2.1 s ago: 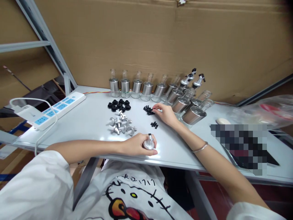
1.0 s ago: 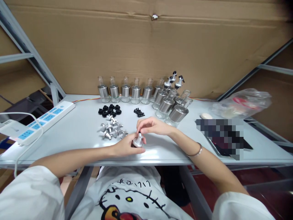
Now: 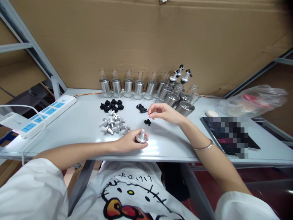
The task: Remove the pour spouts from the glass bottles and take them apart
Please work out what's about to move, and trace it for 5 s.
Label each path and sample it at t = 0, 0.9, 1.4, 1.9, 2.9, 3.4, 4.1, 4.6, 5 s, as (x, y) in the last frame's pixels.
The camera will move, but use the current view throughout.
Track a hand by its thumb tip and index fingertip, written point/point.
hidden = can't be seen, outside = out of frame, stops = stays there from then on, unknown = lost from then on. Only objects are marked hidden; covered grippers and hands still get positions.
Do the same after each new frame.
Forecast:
silver pour spout body: (141, 137) (141, 137) (141, 137) (142, 137) (141, 133) (142, 135) (146, 124) (143, 125) (141, 137)
black ribbed stopper: (137, 140) hidden hidden hidden hidden hidden (140, 124) (137, 124) (136, 136)
left hand: (148, 145)/(145, 141) (148, 145)/(146, 141) (148, 145)/(146, 141) (148, 145)/(146, 142) (149, 140)/(142, 132) (150, 145)/(146, 135) (141, 125)/(136, 126) (145, 128)/(130, 125) (141, 137)/(126, 136)
right hand: (149, 117)/(150, 116) (151, 117)/(150, 120) (154, 116)/(150, 119) (152, 116)/(149, 119) (149, 113)/(150, 116) (143, 133)/(142, 132) (148, 125)/(151, 130) (143, 123)/(150, 133) (145, 142)/(146, 143)

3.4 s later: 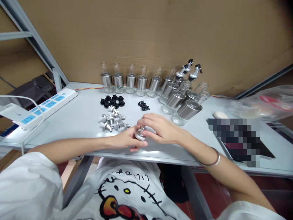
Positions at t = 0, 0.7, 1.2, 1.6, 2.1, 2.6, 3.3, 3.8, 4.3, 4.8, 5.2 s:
silver pour spout body: (141, 134) (145, 123) (142, 124) (139, 137) (146, 139) (148, 124) (133, 131) (128, 137) (133, 126) (127, 126) hidden
black ribbed stopper: hidden (139, 122) (136, 122) (134, 135) (140, 138) (116, 94) (113, 98) (112, 99) (112, 98) hidden hidden
left hand: (149, 145)/(145, 135) (141, 124)/(136, 125) (144, 127)/(129, 123) (139, 136)/(124, 134) (147, 128)/(130, 138) (118, 96)/(115, 97) (112, 98)/(112, 99) (111, 99)/(113, 99) (112, 99)/(112, 100) (114, 137)/(126, 113) (116, 131)/(120, 120)
right hand: (142, 132)/(141, 131) (148, 124)/(152, 129) (142, 122)/(150, 132) (143, 143)/(145, 143) (148, 139)/(151, 136) (153, 130)/(149, 126) (143, 126)/(136, 127) (132, 153)/(129, 142) (135, 136)/(132, 130) (134, 141)/(129, 135) (132, 144)/(125, 131)

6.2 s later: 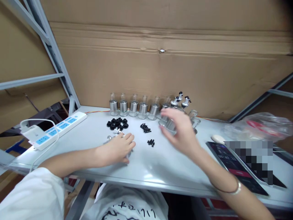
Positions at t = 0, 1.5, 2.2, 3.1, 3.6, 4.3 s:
steel-sleeved glass bottle with spout: hidden (207, 121) (191, 123) stops
steel-sleeved glass bottle: (167, 115) (167, 115) (164, 112) (169, 125) (166, 125) (170, 129)
steel-sleeved glass bottle with spout: hidden (176, 108) (176, 108) (182, 108) (188, 117) (203, 136)
silver pour spout body: (174, 103) (174, 103) (169, 96) (177, 110) (175, 111) (179, 112)
left hand: (127, 162)/(131, 146) (171, 105)/(171, 94) (168, 100)/(168, 95) (174, 114)/(177, 108) (174, 122)/(174, 107) (179, 125)/(183, 115)
right hand: (162, 126)/(161, 115) (217, 107)/(214, 107) (191, 114)/(191, 113) (183, 100)/(182, 97) unknown

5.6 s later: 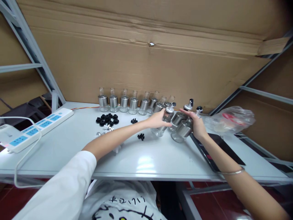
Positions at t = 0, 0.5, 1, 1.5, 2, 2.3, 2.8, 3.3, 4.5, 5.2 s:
steel-sleeved glass bottle with spout: (179, 119) (177, 112) (165, 110) stops
steel-sleeved glass bottle: (161, 124) (166, 128) (168, 127) (169, 127) (169, 126) (169, 126) (170, 128) (170, 128) (170, 127) (169, 130)
steel-sleeved glass bottle with spout: (184, 129) (182, 126) (180, 125) (180, 124) (180, 122) (180, 120) (180, 117) (179, 114) hidden hidden
silver pour spout body: (170, 109) (175, 113) stops
left hand: (172, 126)/(170, 113) (173, 131)/(175, 118) (178, 134)/(172, 114) (174, 135)/(159, 109) (175, 135)/(162, 112) (175, 134)/(164, 113) (173, 135)/(169, 118) (176, 137)/(167, 116) (178, 133)/(169, 111) (176, 117)/(177, 113)
right hand: (190, 112)/(180, 110) (187, 110)/(180, 111) (177, 114)/(178, 113) (176, 113)/(174, 114) (180, 111)/(179, 108) (184, 111)/(180, 107) (182, 110)/(176, 107) (178, 109)/(172, 110) unknown

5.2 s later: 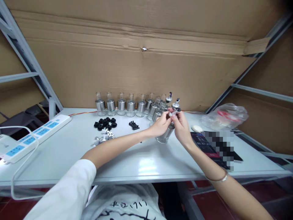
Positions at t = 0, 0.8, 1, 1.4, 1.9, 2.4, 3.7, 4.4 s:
silver pour spout body: (173, 114) (171, 114) (172, 114) (173, 111) (176, 106) (130, 146) (133, 163) (135, 161)
black spout flip cap: (177, 111) (175, 111) (176, 111) (174, 113) (187, 106) (137, 141) (140, 160) (139, 157)
left hand: (172, 117)/(173, 113) (170, 121)/(172, 116) (171, 120)/(172, 115) (174, 121)/(173, 114) (176, 130)/(174, 112) (139, 148)/(129, 155) (138, 155)/(133, 169) (137, 156)/(132, 172)
right hand: (172, 114)/(169, 111) (169, 116)/(167, 112) (171, 114)/(169, 112) (174, 102)/(171, 109) (182, 107)/(172, 112) (134, 145)/(132, 141) (134, 169)/(138, 159) (133, 163)/(144, 157)

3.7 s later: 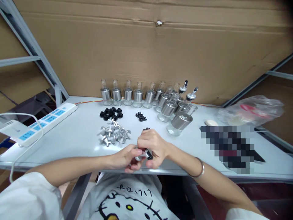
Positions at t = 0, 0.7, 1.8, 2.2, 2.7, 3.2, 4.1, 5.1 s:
silver pour spout body: (141, 156) (143, 154) (139, 142) (140, 144) (139, 142) (138, 139) (140, 141) (141, 141)
black spout flip cap: (149, 155) (147, 151) (147, 119) (144, 117) (142, 119) hidden hidden hidden
small black spout tip: hidden hidden (147, 139) (148, 140) (147, 138) (142, 131) (147, 133) (148, 125)
left hand: (146, 149)/(140, 162) (145, 149)/(138, 164) (142, 139)/(143, 147) (143, 140)/(142, 148) (140, 137)/(142, 147) (136, 133)/(141, 144) (140, 137)/(142, 147) (141, 137)/(141, 147)
right hand: (142, 163)/(146, 153) (140, 156)/(152, 151) (150, 118)/(149, 120) (146, 117)/(145, 118) (144, 120)/(150, 129) (141, 132)/(147, 138) (146, 120)/(150, 129) (150, 125)/(148, 126)

